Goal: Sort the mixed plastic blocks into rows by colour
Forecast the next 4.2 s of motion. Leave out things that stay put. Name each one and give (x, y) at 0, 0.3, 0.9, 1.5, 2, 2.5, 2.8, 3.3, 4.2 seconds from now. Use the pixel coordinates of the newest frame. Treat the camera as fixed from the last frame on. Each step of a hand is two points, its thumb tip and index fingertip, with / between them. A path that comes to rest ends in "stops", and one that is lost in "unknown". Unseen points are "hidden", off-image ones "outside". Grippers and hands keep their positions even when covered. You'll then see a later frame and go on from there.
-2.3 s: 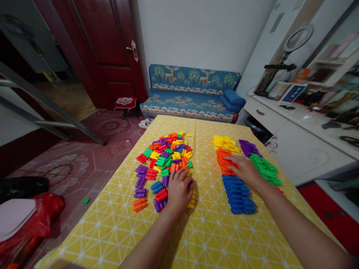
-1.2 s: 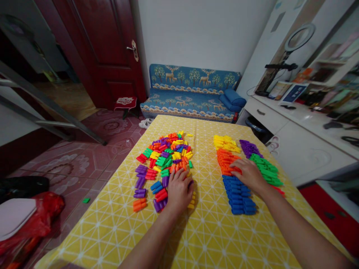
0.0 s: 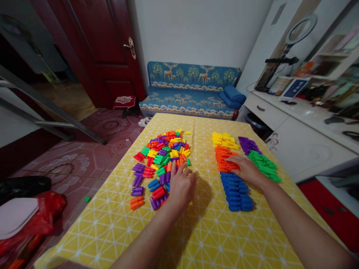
orange three-prong block: hidden hidden (201, 185) (201, 185) (201, 185) (201, 185) (201, 185) (201, 184) (234, 160)
orange plastic block: hidden (219, 168) (218, 167) (216, 165) (229, 157) (228, 164) (226, 165) hidden hidden
left hand: (195, 177)/(196, 178) (178, 151)/(181, 151) (173, 159)/(175, 159) (176, 161)/(179, 162) stops
right hand: (233, 168)/(225, 161) (233, 164)/(228, 161) (214, 169)/(209, 166) (219, 167)/(213, 166) (227, 161)/(223, 153) (227, 169)/(224, 163) (222, 168)/(218, 164) (204, 186)/(198, 177) (233, 162)/(231, 157)

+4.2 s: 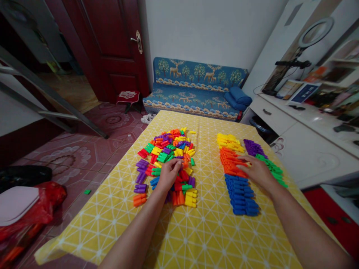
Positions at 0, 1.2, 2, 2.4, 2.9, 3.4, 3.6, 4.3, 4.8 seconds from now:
orange three-prong block: (240, 162) (243, 170) (240, 167) (240, 167) (240, 166) (239, 167) (240, 167) hidden hidden
left hand: (182, 161)/(184, 162) (182, 161)/(184, 164) (182, 162)/(184, 163) (182, 162)/(184, 163) (182, 162)/(184, 163) (183, 162)/(184, 163) (183, 162)/(185, 163) (184, 158)/(189, 156) (190, 140)/(191, 133)
right hand: (239, 164)/(237, 159) (247, 175)/(244, 166) (239, 168)/(237, 161) (240, 168)/(239, 161) (240, 168)/(240, 163) (233, 166)/(232, 159) (234, 166)/(233, 159) (194, 163)/(194, 160) (197, 162)/(196, 161)

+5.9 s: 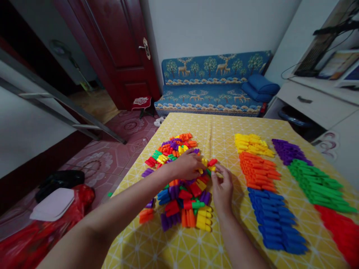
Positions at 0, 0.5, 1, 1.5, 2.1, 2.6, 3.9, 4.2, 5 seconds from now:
yellow plastic block: hidden hidden hidden hidden (199, 171) (201, 171) (266, 133) (259, 144) hidden
red two-prong block: (212, 162) (204, 166) stops
left hand: (200, 174)/(206, 171) (195, 176)/(197, 164) (191, 168)/(197, 164) (195, 176)/(200, 166) (195, 169)/(200, 166) (198, 172)/(196, 175) (198, 171)/(199, 177) (198, 171)/(200, 176) (196, 171)/(199, 174)
right hand: (215, 172)/(216, 165) (203, 178)/(199, 167) (208, 173)/(208, 164) (204, 177)/(201, 163) (201, 177)/(200, 166) (203, 173)/(203, 167) (262, 137)/(266, 126) (260, 147)/(254, 138) (226, 154)/(223, 146)

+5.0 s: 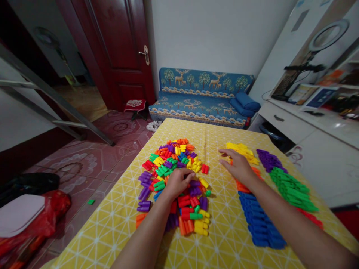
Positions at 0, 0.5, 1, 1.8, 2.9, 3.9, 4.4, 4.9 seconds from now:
yellow single-prong block: (204, 182) (201, 178) (201, 176) (245, 156) (247, 153) hidden hidden hidden
yellow two-prong block: hidden hidden hidden hidden hidden (198, 173) (205, 174) (199, 171)
left hand: (194, 175)/(196, 178) (195, 176)/(197, 171) (200, 181)/(200, 181) (198, 176)/(197, 180) (195, 176)/(194, 182) (194, 174)/(195, 178) (197, 180)/(197, 166) (191, 173)/(195, 167)
right hand: (222, 160)/(218, 153) (202, 181)/(201, 175) (203, 178)/(202, 174) (243, 159)/(249, 150) (248, 153)/(246, 147) (200, 178)/(195, 169) (198, 174)/(200, 170) (202, 170)/(198, 167)

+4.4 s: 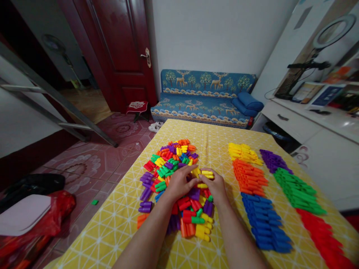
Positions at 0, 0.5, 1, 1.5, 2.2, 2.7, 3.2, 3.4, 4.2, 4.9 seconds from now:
yellow two-prong block: (207, 175) (201, 172) (198, 170) (199, 168) (256, 143) (246, 147) (248, 147) (244, 147) hidden hidden
yellow plastic block: hidden (191, 171) (189, 173) (190, 172) (189, 170) (189, 171) (188, 168) (189, 168) (197, 176) (255, 158)
left hand: (199, 180)/(199, 166) (193, 174)/(196, 168) (196, 174)/(196, 168) (194, 171)/(197, 169) (186, 176)/(193, 165) (187, 176)/(194, 165) (188, 174)/(192, 162) (191, 171)/(191, 161) (196, 173)/(196, 162) (193, 169)/(194, 159)
right hand: (200, 174)/(201, 170) (204, 170)/(199, 167) (200, 171)/(199, 167) (198, 172)/(201, 164) (251, 146)/(252, 140) (248, 150)/(242, 144) (252, 151)/(244, 142) (240, 149)/(236, 142) (197, 180)/(197, 169) (251, 162)/(254, 155)

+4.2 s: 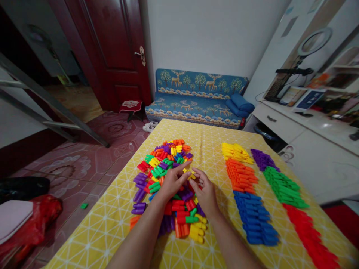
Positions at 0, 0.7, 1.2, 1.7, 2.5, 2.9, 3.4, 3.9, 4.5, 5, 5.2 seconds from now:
yellow plastic block: (191, 176) (246, 157) (257, 175) (261, 176) (252, 164) (250, 163) hidden hidden hidden hidden hidden
yellow single-prong block: (194, 176) (194, 176) (194, 176) (194, 176) (194, 176) (194, 176) (194, 176) (194, 178) (251, 161) (245, 160) (245, 160)
left hand: (191, 173)/(190, 162) (187, 169)/(188, 159) (185, 167)/(187, 159) stops
right hand: (191, 180)/(191, 169) (243, 161)/(245, 154) (255, 166)/(254, 163) (265, 178)/(258, 171) (255, 165)/(253, 165) (254, 165)/(251, 165) (219, 173)/(214, 171) (199, 181)/(190, 178) (250, 161)/(251, 159) (249, 163)/(246, 162) (248, 163)/(245, 161)

